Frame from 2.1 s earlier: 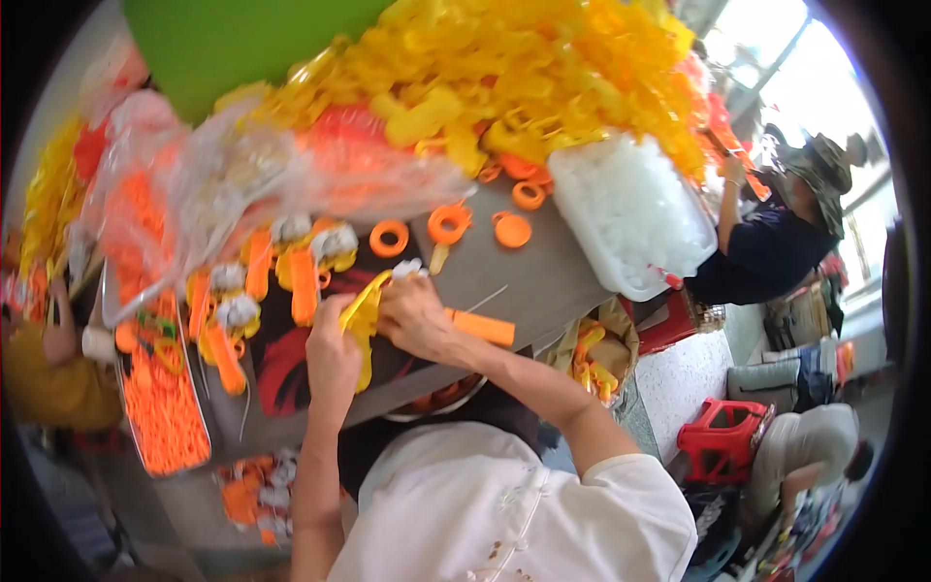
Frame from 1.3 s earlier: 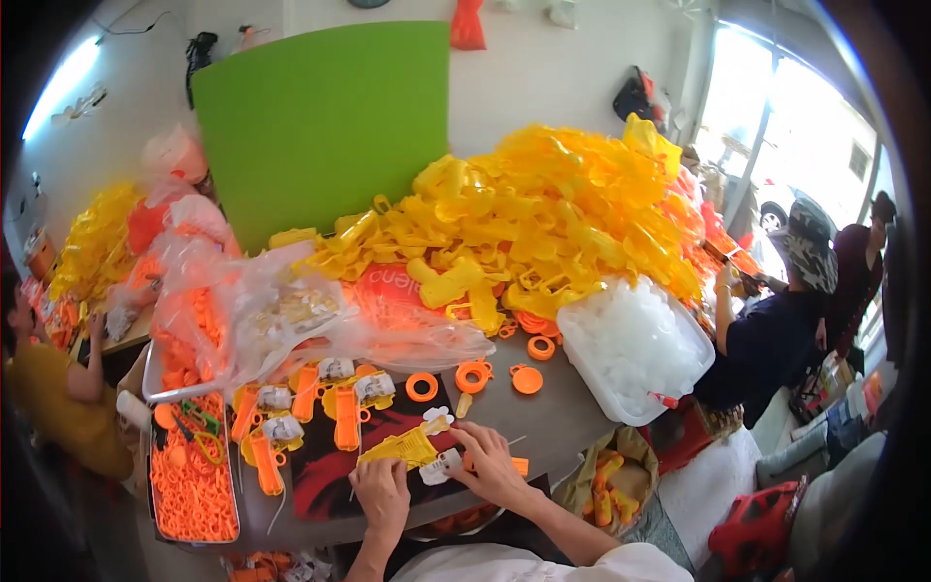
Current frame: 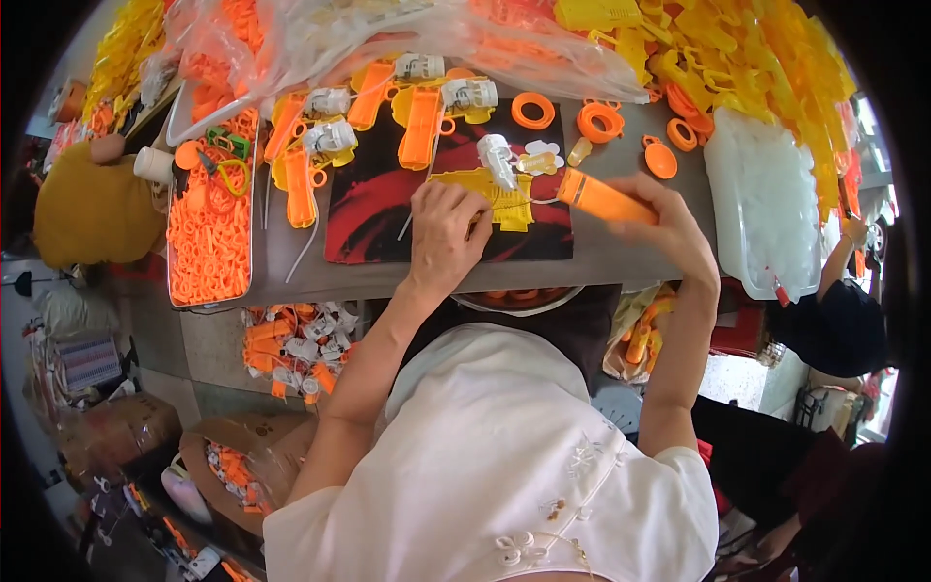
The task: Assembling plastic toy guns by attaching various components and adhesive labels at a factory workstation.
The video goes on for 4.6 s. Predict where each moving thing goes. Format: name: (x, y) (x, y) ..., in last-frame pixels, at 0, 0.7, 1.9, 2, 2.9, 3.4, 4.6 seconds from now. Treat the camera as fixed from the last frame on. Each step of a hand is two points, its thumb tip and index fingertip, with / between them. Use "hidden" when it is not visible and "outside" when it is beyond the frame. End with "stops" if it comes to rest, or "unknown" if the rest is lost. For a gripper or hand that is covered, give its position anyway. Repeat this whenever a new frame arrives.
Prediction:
yellow toy gun shell: (495, 196) (468, 188) (499, 206) (499, 204) (477, 178) (473, 174) (492, 184)
white motor mechanism: (498, 160) (498, 160) (529, 188) (529, 187) hidden hidden hidden
orange battery grip: (607, 199) (492, 243) (465, 194) (465, 191) (460, 196) (463, 195) (471, 192)
left hand: (486, 212)/(482, 209) (463, 203)/(461, 186) (467, 237)/(495, 195) (465, 228)/(493, 188) (469, 225)/(478, 191) (471, 223)/(484, 193) (467, 218)/(474, 196)
right hand: (611, 227)/(606, 191) (480, 283)/(477, 239) (534, 205)/(536, 172) (535, 204)/(540, 174) (505, 197)/(499, 183) (509, 182)/(496, 166) (506, 201)/(501, 186)

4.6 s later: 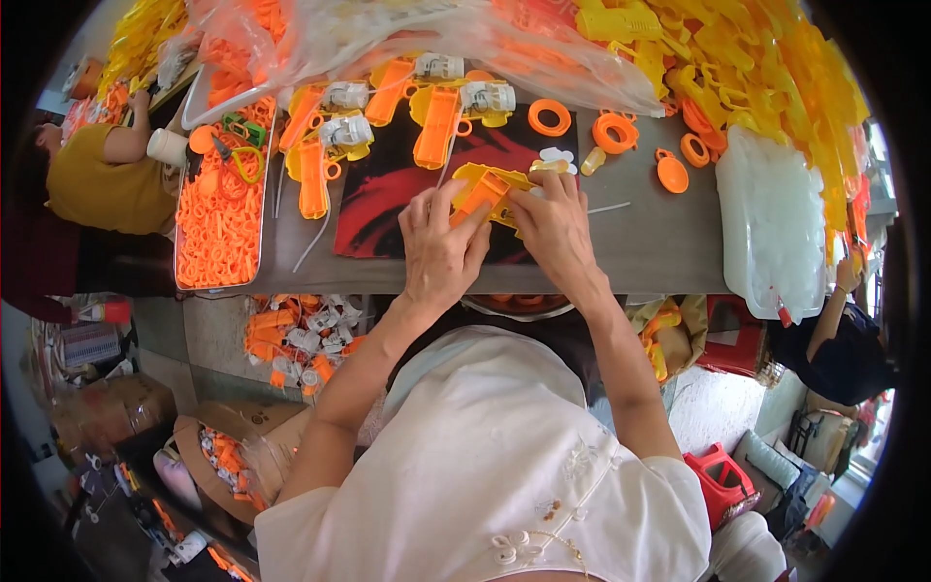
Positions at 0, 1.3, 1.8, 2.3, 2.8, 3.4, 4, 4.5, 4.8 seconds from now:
yellow toy gun shell: (502, 189) (513, 205) (513, 205) (513, 205) (513, 205) (499, 185) (480, 208) (505, 210) (493, 208)
white motor mechanism: hidden (536, 183) (533, 180) (526, 175) (525, 167) (470, 164) (500, 186) (499, 183) (448, 181)
orange battery grip: (480, 196) (480, 184) (444, 250) (444, 250) (444, 250) (444, 250) (444, 250) (444, 250) (425, 249)
left hand: (475, 222)/(483, 200) (483, 211)/(499, 190) (506, 188)/(498, 179) (496, 150)/(486, 166) (477, 170)/(491, 129) (481, 181)/(475, 135) (475, 199)/(499, 158) (475, 198)/(500, 159) (461, 198)/(461, 155)
right hand: (515, 207)/(510, 192) (539, 210)/(554, 182) (541, 208)/(554, 179) (537, 204)/(545, 171) (531, 196)/(549, 152) (489, 196)/(499, 189) (489, 196)/(496, 192) (506, 223)/(513, 167) (487, 234)/(488, 179)

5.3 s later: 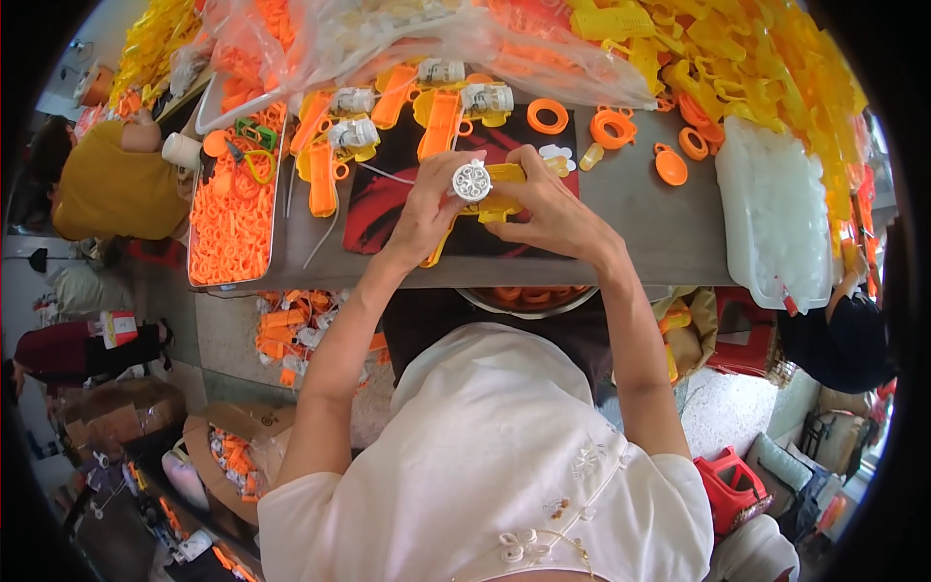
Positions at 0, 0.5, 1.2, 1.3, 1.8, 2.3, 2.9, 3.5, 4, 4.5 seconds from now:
white motor mechanism: (471, 180) (488, 162) (507, 165) (503, 173) (512, 176) (509, 177) (499, 172) stops
orange battery grip: (433, 244) (446, 230) (439, 237) (439, 244) (459, 238) (460, 219) (459, 191) (465, 198) (463, 188) hidden
orange ring trigger: hidden hidden hidden hidden hidden (573, 210) (535, 228) stops
left hand: (470, 197)/(477, 153) (475, 183)/(493, 144) (487, 187)/(501, 148) (487, 194)/(495, 155) (491, 184)/(494, 155) (461, 185)/(468, 168) (495, 199)/(476, 177) (493, 201)/(478, 178) (488, 199)/(484, 183) (494, 210)/(502, 188)
right hand: (495, 226)/(486, 184) (492, 208)/(521, 154) (488, 211)/(520, 146) (496, 217)/(521, 154) (639, 141)/(634, 126) (578, 218)/(583, 209) (507, 188)/(504, 154) stops

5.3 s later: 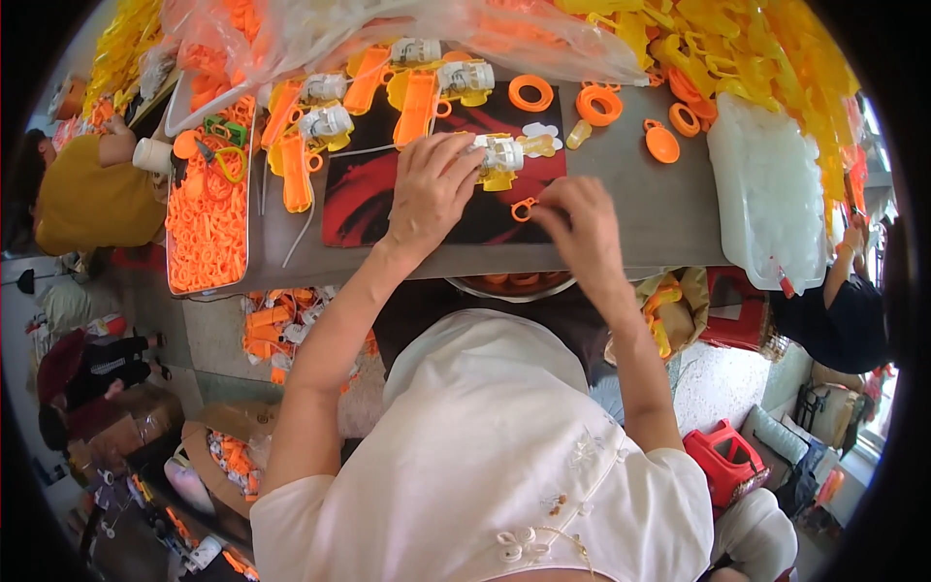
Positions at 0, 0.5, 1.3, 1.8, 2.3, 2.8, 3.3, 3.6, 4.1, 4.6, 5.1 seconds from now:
yellow toy gun shell: (492, 178) (482, 180) (494, 180) (469, 166) (464, 161) (493, 181) (479, 189) (475, 187) (457, 177) (475, 184) (479, 191)
white motor mechanism: (498, 154) (495, 156) (500, 156) (484, 130) (483, 128) (499, 156) (491, 165) stops
orange battery grip: hidden (441, 217) (439, 233) (426, 203) (420, 204) (431, 228) (439, 210) (442, 221) (437, 218) (437, 223) (440, 233)
orange ring trigger: (522, 210) (515, 212) (497, 219) (497, 219) (497, 219) (497, 219) (493, 222) (474, 212) (471, 211) stops
left hand: (473, 175)/(480, 154) (454, 173)/(478, 152) (479, 163)/(484, 144) (463, 148)/(476, 107) (461, 148)/(473, 111) (478, 169)/(496, 136) (451, 187)/(455, 152) (452, 190)/(453, 158) (464, 185)/(452, 161) (459, 180)/(447, 158) (469, 177)/(466, 158)
right hand: (536, 211)/(544, 189) (521, 230)/(521, 218) (504, 191)/(495, 128) (479, 180)/(499, 95) (470, 178)/(500, 98) (503, 191)/(516, 126) (499, 246)/(500, 231) (481, 229)/(481, 214) (483, 225)/(470, 196) (479, 227)/(460, 191) (504, 175)/(505, 139)

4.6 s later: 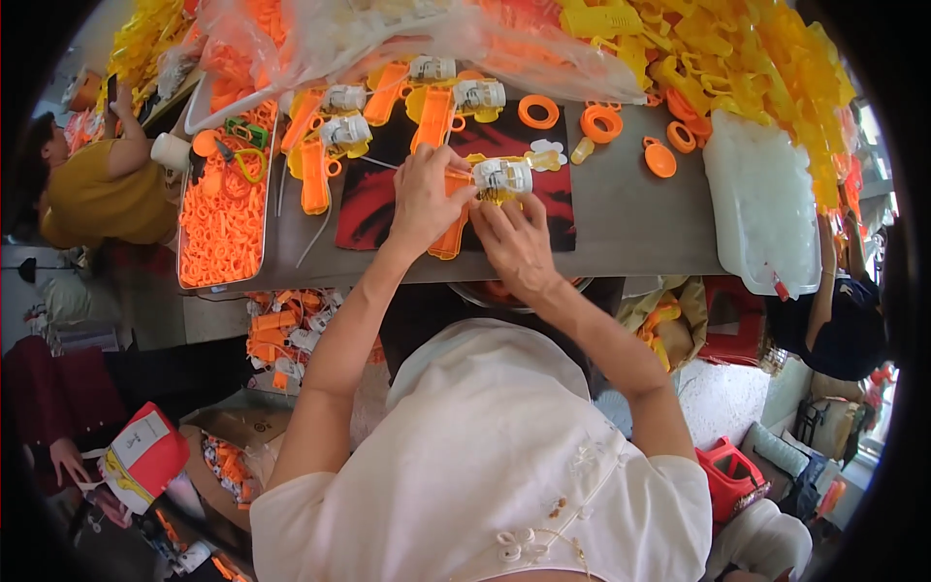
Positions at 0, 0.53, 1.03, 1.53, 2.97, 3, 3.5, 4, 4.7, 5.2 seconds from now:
yellow toy gun shell: (487, 192) (493, 197) (490, 193) (468, 188) (642, 134) (641, 125) (657, 109) stops
white motor mechanism: (502, 176) (502, 177) (495, 173) (487, 177) (682, 141) (683, 132) (677, 103) stops
orange battery grip: (449, 228) (454, 237) (451, 218) (448, 211) (645, 159) (644, 148) (650, 122) stops
orange ring trigger: (480, 217) (478, 216) (479, 212) (468, 215) hidden hidden (667, 122) stops
yellow toy gun shell: hidden hidden hidden hidden hidden hidden hidden hidden (591, 163) (501, 168)
left hand: (470, 191)/(460, 169) (480, 187)/(478, 169) (469, 183)/(463, 156) (450, 181)/(447, 165) (593, 158)/(606, 136) (596, 160)/(610, 138) (500, 221)/(519, 206) (507, 235)/(509, 189) (588, 229)/(578, 175) (366, 319)/(365, 301)
right hand: (488, 236)/(472, 201) (513, 186)/(516, 151) (506, 185)/(504, 161) (491, 197)/(490, 163) (623, 166)/(640, 132) (625, 152)/(641, 119) (714, 60)/(723, 49) (725, 31)/(731, 40) (605, 197)/(620, 186) (525, 190)/(519, 158)

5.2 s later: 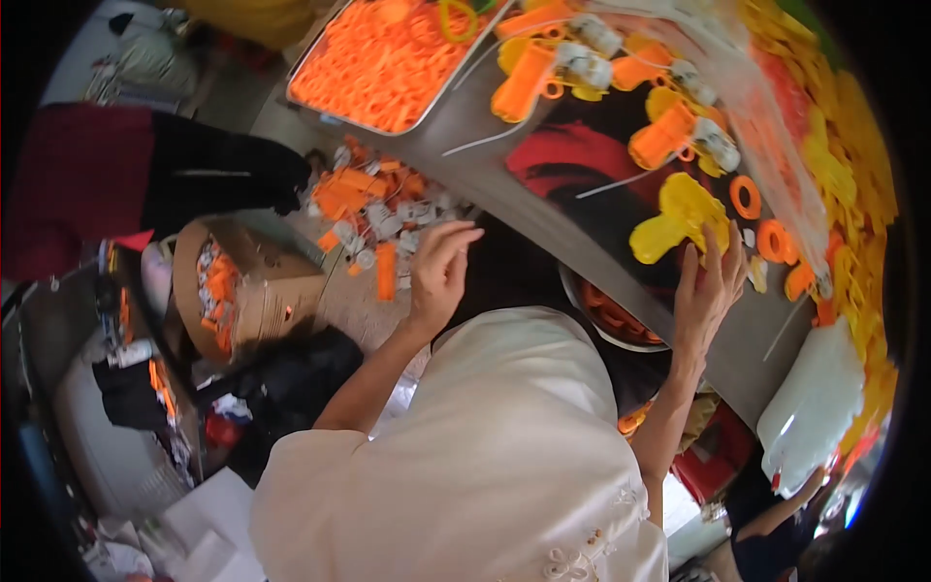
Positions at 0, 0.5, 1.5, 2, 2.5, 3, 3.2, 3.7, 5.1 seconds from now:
yellow toy gun shell: (684, 215) (676, 201) (675, 200) (675, 203) (675, 203) (675, 203) (667, 205) (678, 217) (712, 242)
white motor mechanism: hidden hidden (328, 183) (349, 171) (599, 266) (748, 444) (755, 409) (682, 297) (683, 301)
orange battery grip: hidden hidden (386, 183) (396, 203) (551, 276) (710, 368) (726, 356) (755, 331) (755, 331)
left hand: (468, 251)/(481, 234) (435, 216)/(450, 193) (318, 190)/(297, 172) (306, 169)/(319, 141) (581, 315)/(605, 216) (681, 194)/(704, 178) (661, 183)/(674, 164) (666, 203)/(688, 187) (690, 229)/(709, 220)
right hand: (689, 251)/(707, 223) (675, 247)/(691, 225) (685, 250)/(693, 233) (643, 247)/(646, 225) (629, 240)/(624, 216) (798, 399)/(775, 397) (780, 348)/(765, 340) (695, 258)/(695, 259) (694, 260)/(692, 271)

